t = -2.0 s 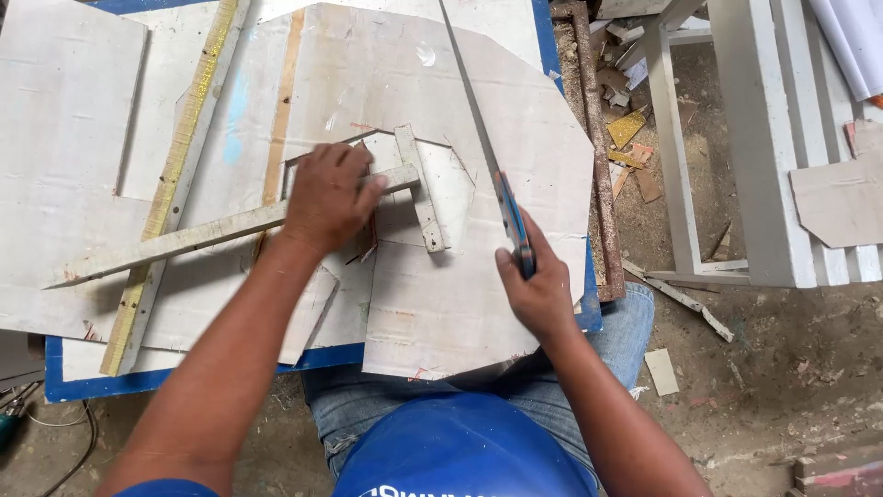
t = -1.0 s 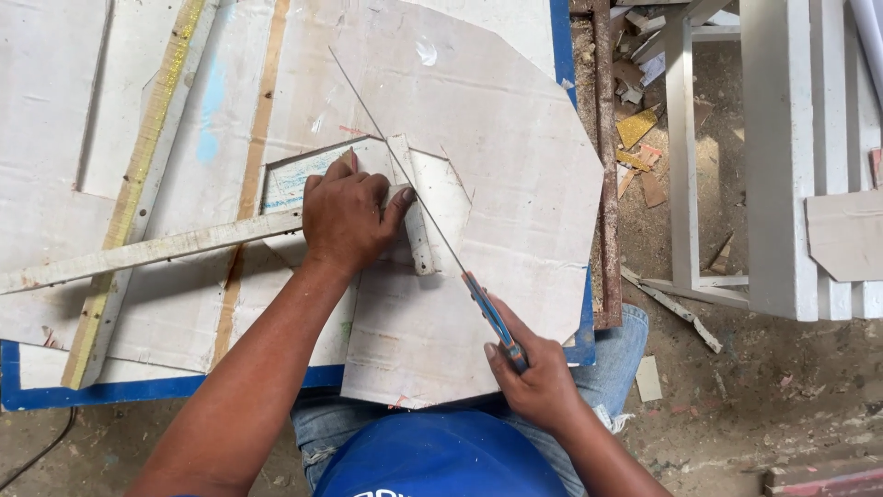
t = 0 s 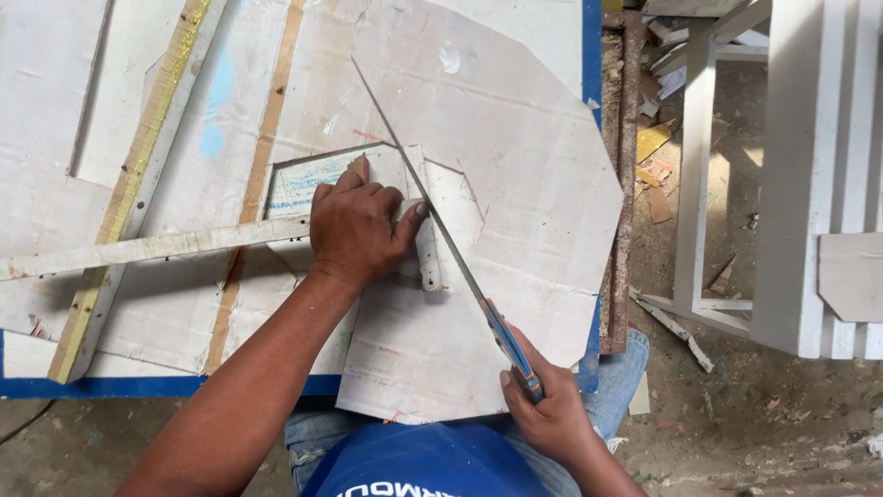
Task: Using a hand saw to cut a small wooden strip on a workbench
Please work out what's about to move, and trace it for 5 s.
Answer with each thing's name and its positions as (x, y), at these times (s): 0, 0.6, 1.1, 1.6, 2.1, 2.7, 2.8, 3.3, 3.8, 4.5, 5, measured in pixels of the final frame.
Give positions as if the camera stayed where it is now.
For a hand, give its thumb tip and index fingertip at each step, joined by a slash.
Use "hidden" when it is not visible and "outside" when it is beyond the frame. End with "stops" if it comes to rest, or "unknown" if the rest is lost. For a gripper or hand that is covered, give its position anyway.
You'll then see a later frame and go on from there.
hand saw with blue handle: (457, 253) (439, 215) (442, 221) (452, 236) (447, 214) (421, 170) (420, 173) (489, 190) (481, 202) stops
long white wooden strip: (207, 240) (211, 241) (210, 239) (212, 236) (202, 237) (213, 238) (210, 238) (231, 235) (200, 238) (250, 275) (208, 317)
long yellow-faced wooden strip: (141, 173) (141, 173) (141, 173) (141, 173) (141, 173) (141, 173) (141, 173) (141, 173) (149, 102) outside (591, 139)
left hand: (420, 205)/(388, 220) (424, 205)/(400, 211) (418, 200)/(396, 210) (421, 198)/(387, 219) (426, 196)/(400, 209) (424, 197)/(401, 206) (420, 199)/(398, 206) (203, 174)/(163, 140) (149, 194)/(128, 208) outside (430, 280)/(418, 159)
right hand: (505, 375)/(502, 323) (483, 331)/(486, 287) (494, 345)/(492, 301) (496, 357)/(499, 310) (493, 339)/(497, 295) (468, 295)/(466, 253) (470, 295)/(469, 252) (505, 320)/(517, 268) (380, 237)/(355, 190) (436, 282)/(429, 241) (545, 281)/(586, 233)

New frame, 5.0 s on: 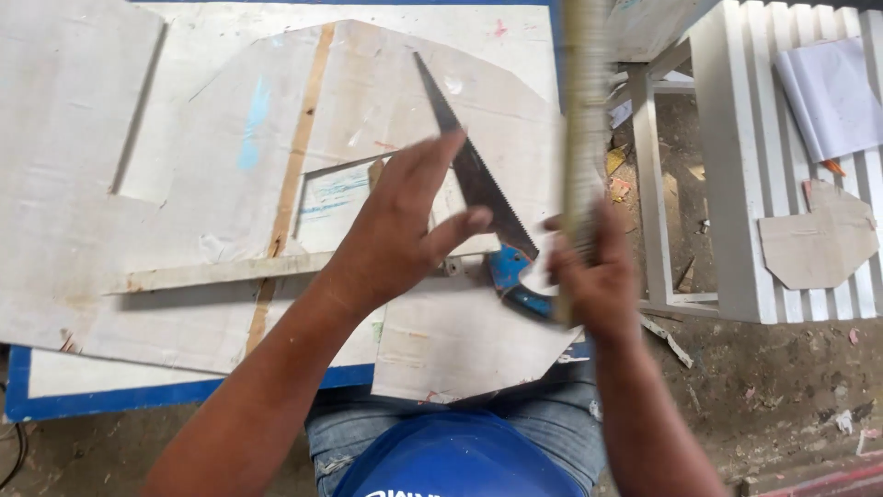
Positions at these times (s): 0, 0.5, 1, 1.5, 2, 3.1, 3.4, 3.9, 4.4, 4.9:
long white wooden strip: (304, 264) (318, 254) (315, 248) (294, 230) (290, 252) (288, 257) (291, 259) (307, 266) (276, 282) (275, 285)
long yellow-faced wooden strip: (584, 117) (846, 160) (763, 353) stops
left hand: (485, 215)/(462, 135) (412, 261)/(391, 225) (396, 250)/(391, 225) (366, 233)/(350, 210) (352, 259)/(343, 228) (273, 248)/(298, 269) (310, 254)/(304, 268) (320, 280)/(309, 268) (330, 293)/(308, 271) (330, 299)/(312, 258)
right hand: (555, 241)/(583, 198) (786, 269)/(804, 264) (655, 252)/(672, 231) (504, 302)/(525, 262) (502, 300)/(521, 263) (500, 299)/(518, 267) (502, 301)/(519, 268) (500, 302)/(518, 269) (503, 302)/(520, 271) (504, 303)/(525, 270)

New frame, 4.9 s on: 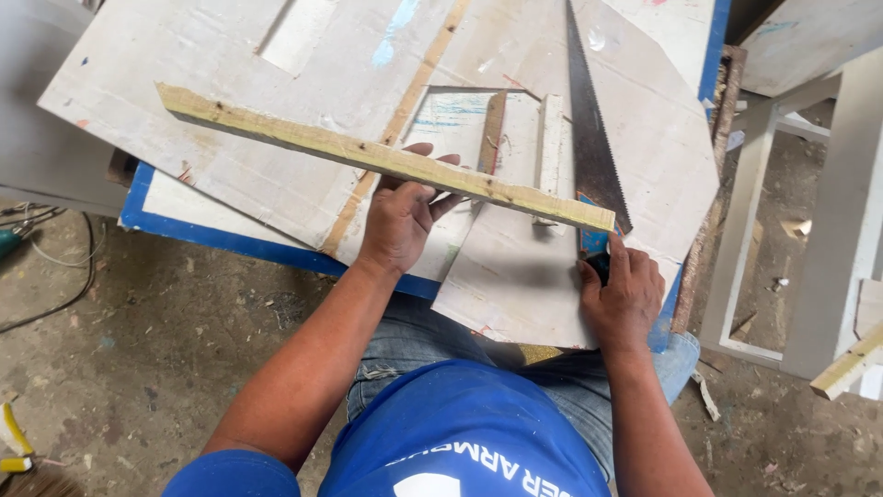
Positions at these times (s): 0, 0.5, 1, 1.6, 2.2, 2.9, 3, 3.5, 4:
hand saw with blue handle: (595, 159) (689, 169) (739, 228) (649, 188) (639, 202) (628, 212) (623, 213) (628, 219) (616, 214)
long white wooden strip: (389, 160) (411, 143) (431, 145) (519, 173) (512, 177) (531, 165) (537, 160) stops
left hand: (430, 192)/(426, 149) (443, 173)/(443, 134) (474, 146)/(473, 152) (561, 206)/(560, 215) (455, 214)/(442, 196) (464, 192)/(454, 166) (469, 181)/(459, 158) (469, 174)/(455, 145) (497, 150)/(460, 157)
right hand: (580, 261)/(612, 234) (691, 273)/(682, 280) (694, 336)/(682, 355) (636, 294)/(631, 298) (629, 307)/(627, 309) (619, 326)/(625, 317) (615, 325)/(625, 316) (622, 326)/(620, 332) (611, 325)/(618, 315)

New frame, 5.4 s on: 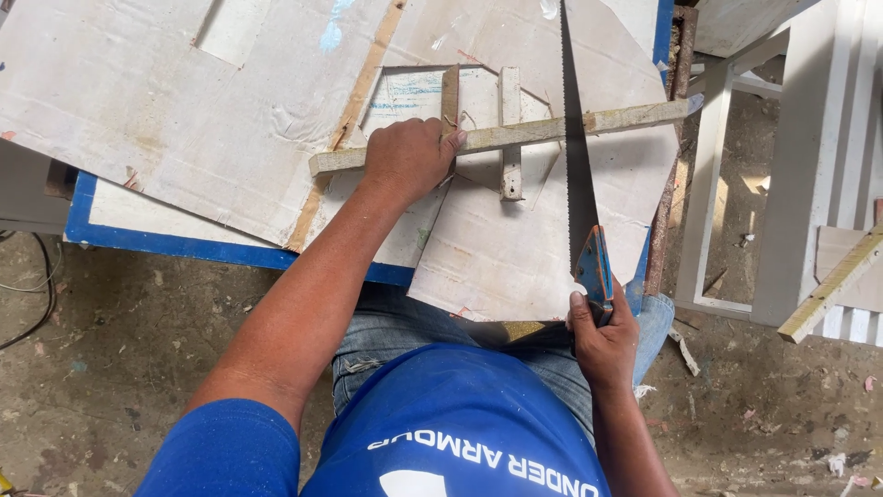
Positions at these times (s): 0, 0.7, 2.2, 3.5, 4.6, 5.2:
hand saw with blue handle: (581, 186) (623, 172) (584, 181) (583, 179) (523, 168) (534, 230)
long white wooden strip: (502, 135) (254, 56) (165, 43) (166, 40) (507, 129) (505, 128)
left hand: (460, 129)/(433, 143) (273, 46)/(224, 77) (178, 62)/(155, 39) (176, 61)/(153, 37) (492, 121)/(480, 131) (494, 117)/(475, 137)
right hand: (581, 294)/(592, 269) (602, 289)/(607, 281) (584, 266)/(588, 274) (587, 265)/(590, 273) (542, 279)/(553, 240) (552, 348)/(566, 301)

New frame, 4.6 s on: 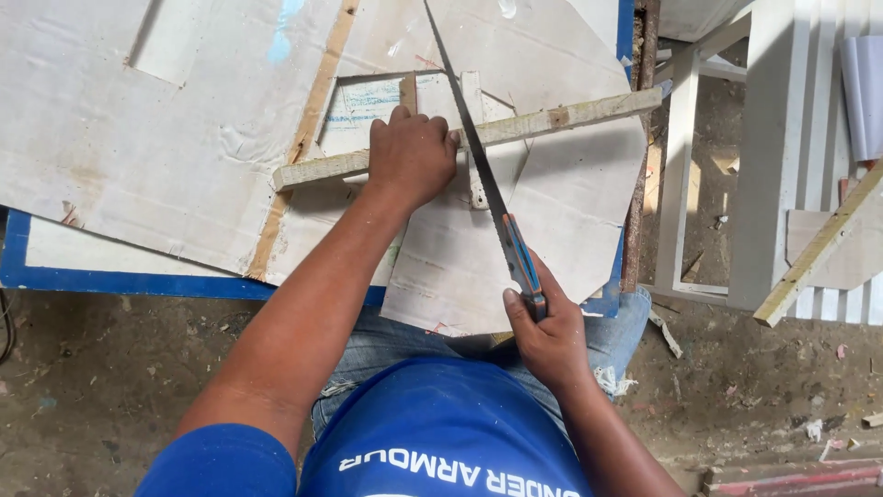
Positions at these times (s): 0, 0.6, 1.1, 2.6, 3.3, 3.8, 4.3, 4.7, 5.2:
hand saw with blue handle: (487, 179) (503, 244) (474, 160) (512, 266) (617, 175) (613, 175) (579, 159) stops
long white wooden strip: (469, 137) (467, 136) (465, 138) (464, 136) (474, 132) (444, 45) outside (132, 74) (427, 93)
short white wooden block: (476, 141) (476, 141) (476, 141) (476, 141) (476, 141) (476, 141) (476, 141) (467, 114) (473, 138)
short brown wooden piece with nails: (408, 99) (408, 99) (408, 99) (408, 99) (408, 99) (408, 99) (408, 99) (438, 133) (474, 200)
left hand: (453, 130)/(443, 139) (455, 125)/(438, 146) (455, 126)/(438, 142) (457, 126)/(439, 144) (454, 120)/(442, 116) (426, 50)/(452, 40) outside (178, 45)/outside (415, 162)/(376, 114)
right hand: (513, 292)/(523, 251) (527, 363)/(540, 312) (500, 265)/(508, 221) (540, 380)/(546, 334) (579, 279)/(599, 253) (598, 269)/(617, 232) (410, 167)/(443, 144) (441, 149)/(462, 145) (475, 176)/(494, 134)

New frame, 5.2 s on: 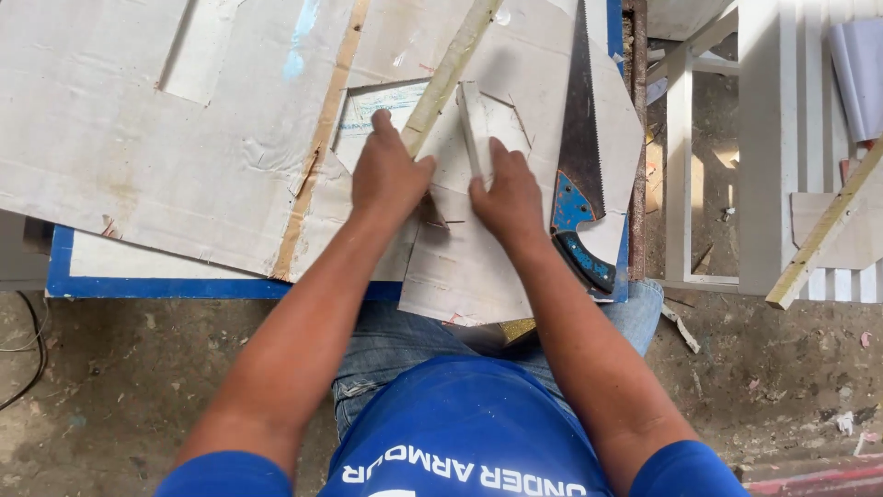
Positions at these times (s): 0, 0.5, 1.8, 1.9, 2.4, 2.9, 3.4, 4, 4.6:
hand saw with blue handle: (579, 152) (579, 152) (608, 188) (631, 188) (544, 196) (514, 199) (514, 202) (544, 199) (552, 195)
long white wooden strip: (433, 99) (447, 89) (469, 146) (468, 149) (466, 148) (470, 144) (472, 142) (512, 135) (509, 127)
short white wooden block: (477, 141) (504, 139) (504, 149) stops
left hand: (425, 163)/(387, 122) (430, 156)/(388, 117) (462, 159)/(472, 133) (462, 161)/(469, 135) (459, 134)/(423, 136) (466, 125)/(430, 168) (484, 135)/(466, 138) (512, 141)/(502, 127) (504, 107)/(480, 130)
right hand: (481, 176)/(497, 136) (508, 172)/(509, 144) (616, 259)/(624, 232) (644, 272)/(643, 269) (583, 316)/(590, 277) (549, 303)/(558, 262) (548, 303)/(556, 265) (577, 302)/(586, 267) (580, 299)/(590, 262)

